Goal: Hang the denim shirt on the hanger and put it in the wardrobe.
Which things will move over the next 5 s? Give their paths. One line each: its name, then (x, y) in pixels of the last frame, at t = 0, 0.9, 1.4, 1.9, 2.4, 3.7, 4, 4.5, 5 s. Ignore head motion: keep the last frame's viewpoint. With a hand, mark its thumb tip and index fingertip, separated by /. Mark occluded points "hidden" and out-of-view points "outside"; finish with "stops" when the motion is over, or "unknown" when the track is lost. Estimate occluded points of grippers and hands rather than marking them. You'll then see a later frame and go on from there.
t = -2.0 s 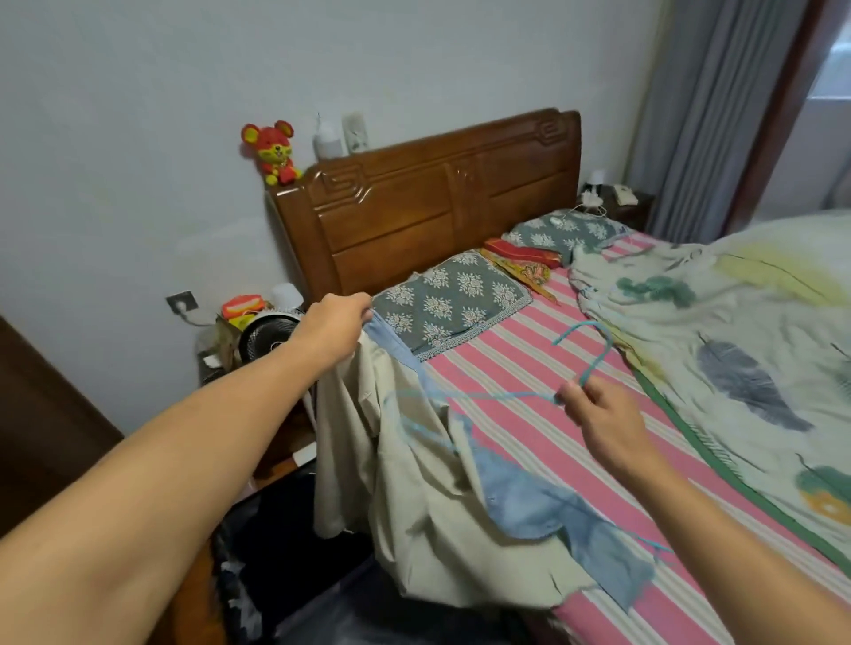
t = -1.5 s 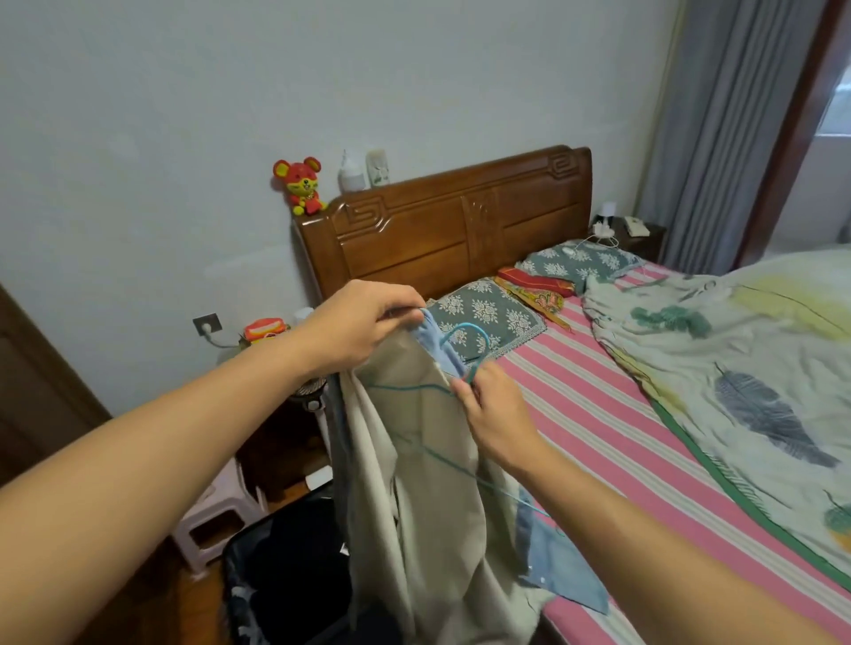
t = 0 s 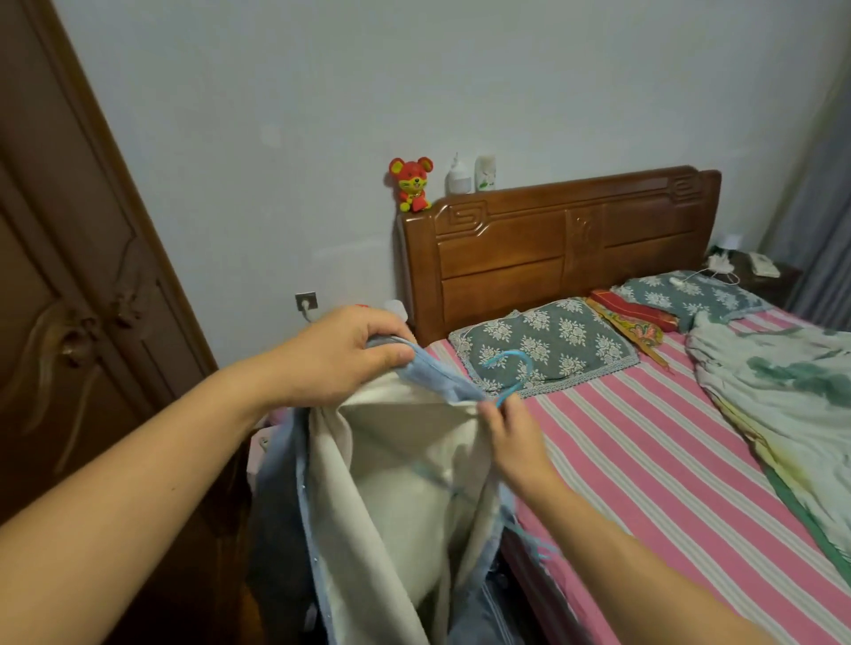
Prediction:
light blue denim shirt: (386, 519) (529, 534) (463, 535) (424, 515) (634, 466) outside outside outside (848, 604)
turquoise clothes hanger: (472, 432) (601, 415) (559, 475) (481, 437) (671, 341) outside outside outside outside
left hand: (411, 352)/(415, 361) (542, 398)/(514, 383) (467, 387)/(476, 388) (411, 400)/(401, 392) (606, 304)/(607, 304) outside outside outside (847, 428)/(842, 410)
right hand: (481, 404)/(484, 414) (592, 366)/(602, 381) (552, 524)/(519, 482) (612, 452)/(596, 448) outside outside outside outside outside

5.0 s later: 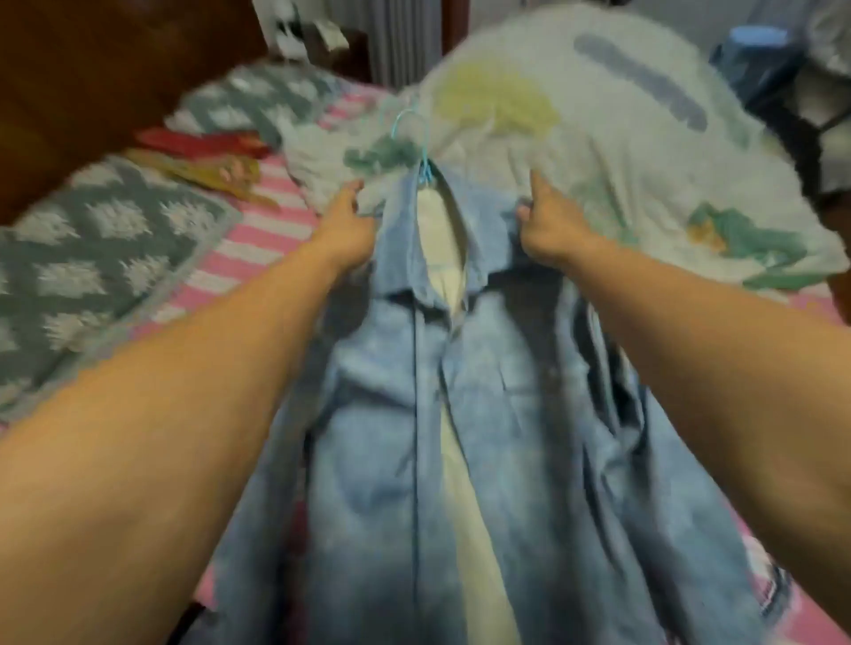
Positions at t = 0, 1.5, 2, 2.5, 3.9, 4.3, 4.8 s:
light blue denim shirt: (452, 439) (457, 456) stops
turquoise clothes hanger: (432, 213) (435, 305) stops
left hand: (377, 222)/(368, 195) (471, 570)/(479, 570) (468, 572)/(481, 579) (471, 570)/(487, 575) (451, 482)/(427, 492) (431, 501)/(429, 507) (448, 514)/(450, 533)
right hand: (517, 217)/(529, 184) (478, 574)/(465, 570) (492, 596)/(464, 566) (488, 588)/(465, 562) (460, 500)/(467, 497) (471, 514)/(471, 502) (455, 509)/(450, 503)

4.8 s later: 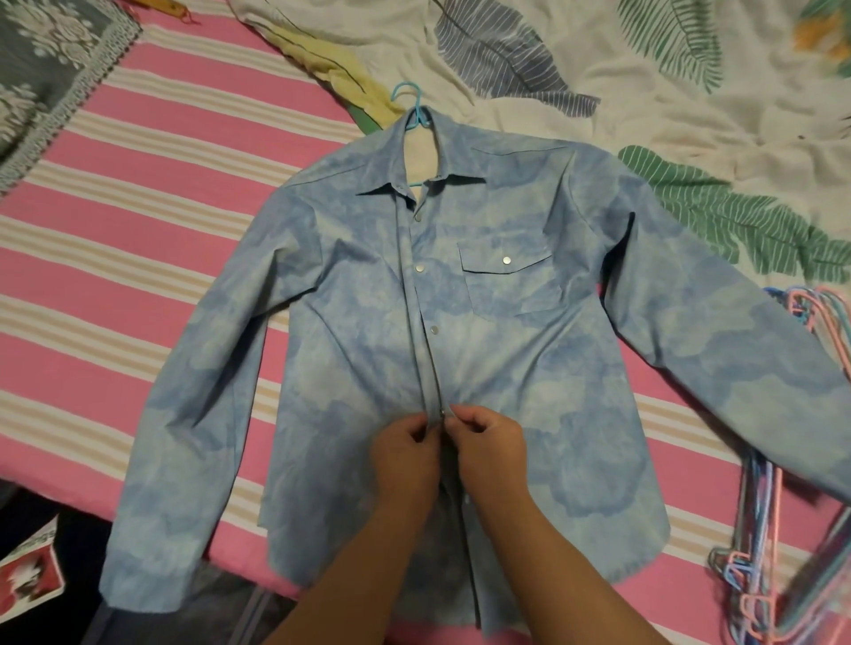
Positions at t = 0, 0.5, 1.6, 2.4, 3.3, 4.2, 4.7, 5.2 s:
light blue denim shirt: (449, 352) (449, 350) (447, 353) (446, 343) (443, 335) (447, 334) (457, 341) (453, 340)
left hand: (437, 425)/(440, 448) (435, 421)/(442, 442) (430, 422)/(438, 447) (427, 343)/(408, 345) (429, 353)/(446, 346) (433, 341)/(439, 335) (453, 359)/(456, 372) (418, 282)/(411, 291)
right hand: (447, 418)/(441, 412) (451, 409)/(437, 411) (448, 416)/(434, 418) (443, 369)/(444, 341) (419, 342)/(433, 329) (444, 346)/(440, 334) (466, 350)/(460, 359) (436, 305)/(448, 283)

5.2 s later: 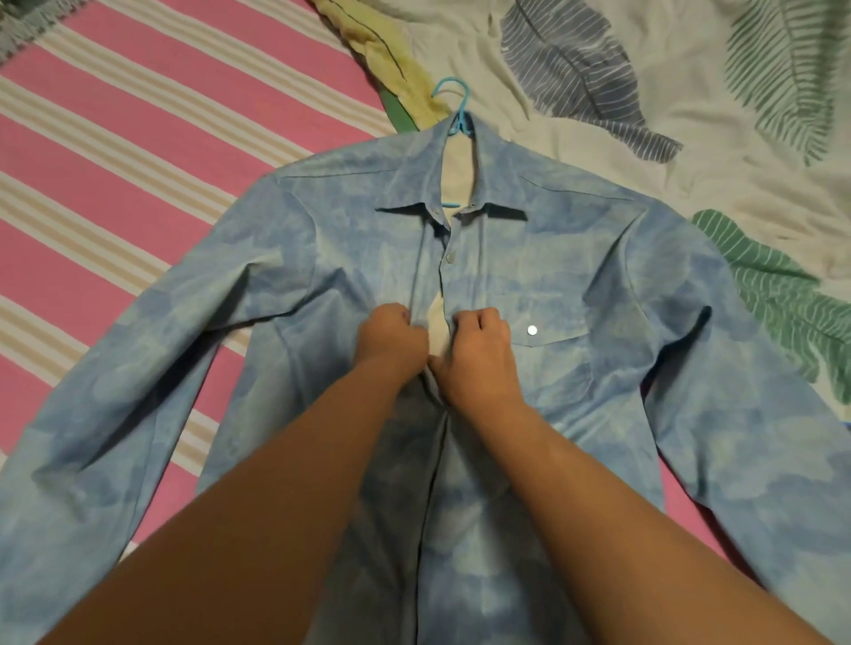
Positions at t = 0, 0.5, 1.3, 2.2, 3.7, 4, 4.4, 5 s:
light blue denim shirt: (449, 406) (445, 405) (445, 406) (441, 373) (434, 330) (435, 330) (441, 340) (447, 330)
left hand: (421, 323)/(410, 335) (418, 332)/(423, 332) (423, 343)/(434, 335) (429, 252)/(427, 262) (412, 226)/(429, 231) (417, 223)/(405, 256) (419, 253)/(406, 282) (426, 188)/(425, 187)
right hand: (438, 357)/(458, 331) (487, 322)/(475, 320) (446, 341)/(437, 329) (429, 234)/(462, 236) (438, 234)/(430, 216) (442, 236)/(431, 221) (441, 262)/(428, 270) (504, 194)/(490, 182)

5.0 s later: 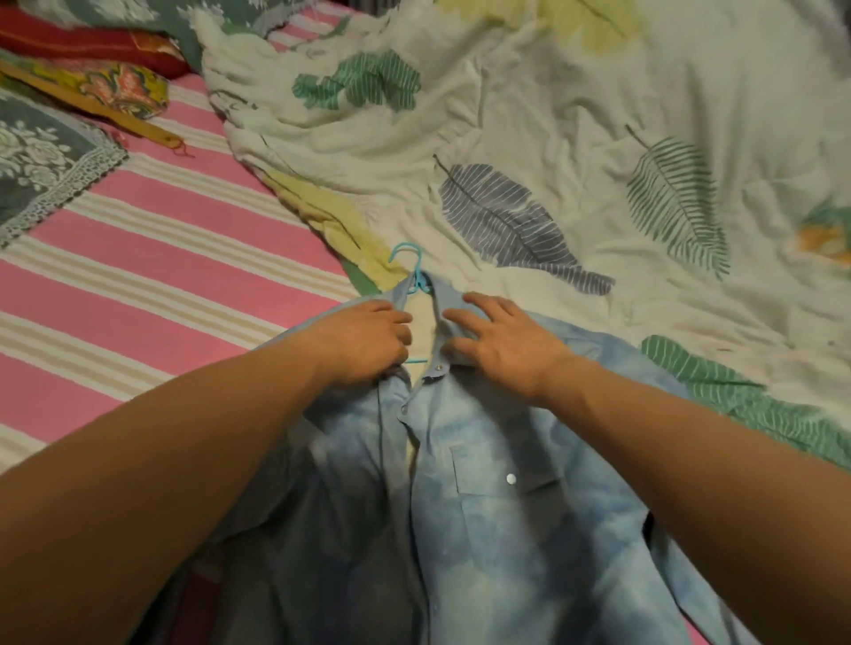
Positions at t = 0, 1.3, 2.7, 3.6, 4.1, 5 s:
light blue denim shirt: (439, 505) (421, 475) hidden hidden hidden hidden
left hand: (397, 362)/(395, 357) (439, 321)/(420, 327) unknown
right hand: (471, 357)/(456, 344) (424, 319)/(427, 316) unknown

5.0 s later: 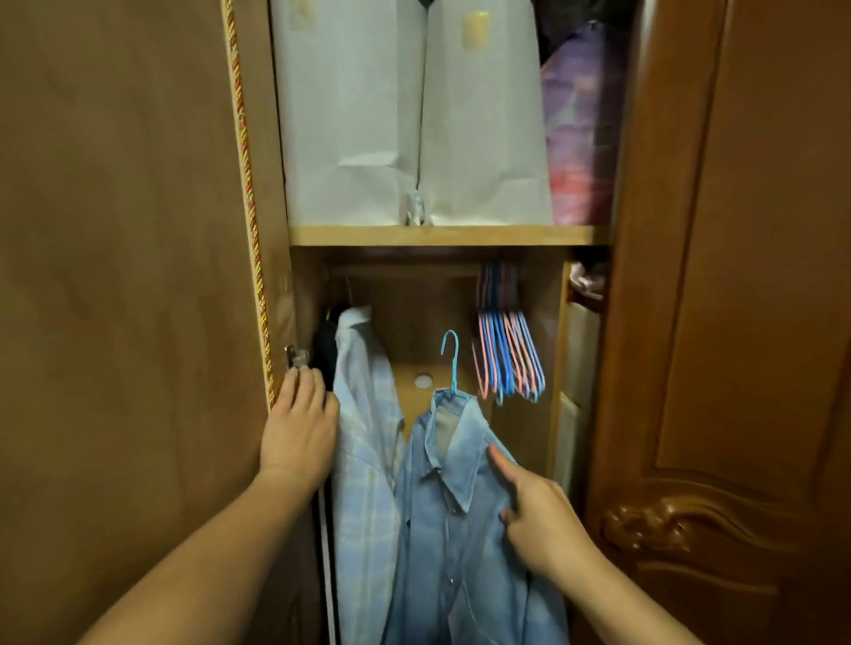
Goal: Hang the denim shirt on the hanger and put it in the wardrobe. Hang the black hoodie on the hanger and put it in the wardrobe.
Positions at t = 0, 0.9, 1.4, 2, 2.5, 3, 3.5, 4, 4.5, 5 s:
light blue denim shirt: (472, 559) (451, 458) (400, 458) (442, 576) hidden hidden hidden hidden hidden hidden
turquoise clothes hanger: (452, 415) (432, 332) (370, 332) hidden hidden hidden hidden hidden hidden hidden
left hand: (329, 419)/(329, 385) (330, 417)/(322, 400) (328, 432)/(331, 410) outside outside outside outside outside outside outside
right hand: (509, 508)/(490, 439) (439, 375)/(436, 342) (345, 395)/(353, 362) outside unknown

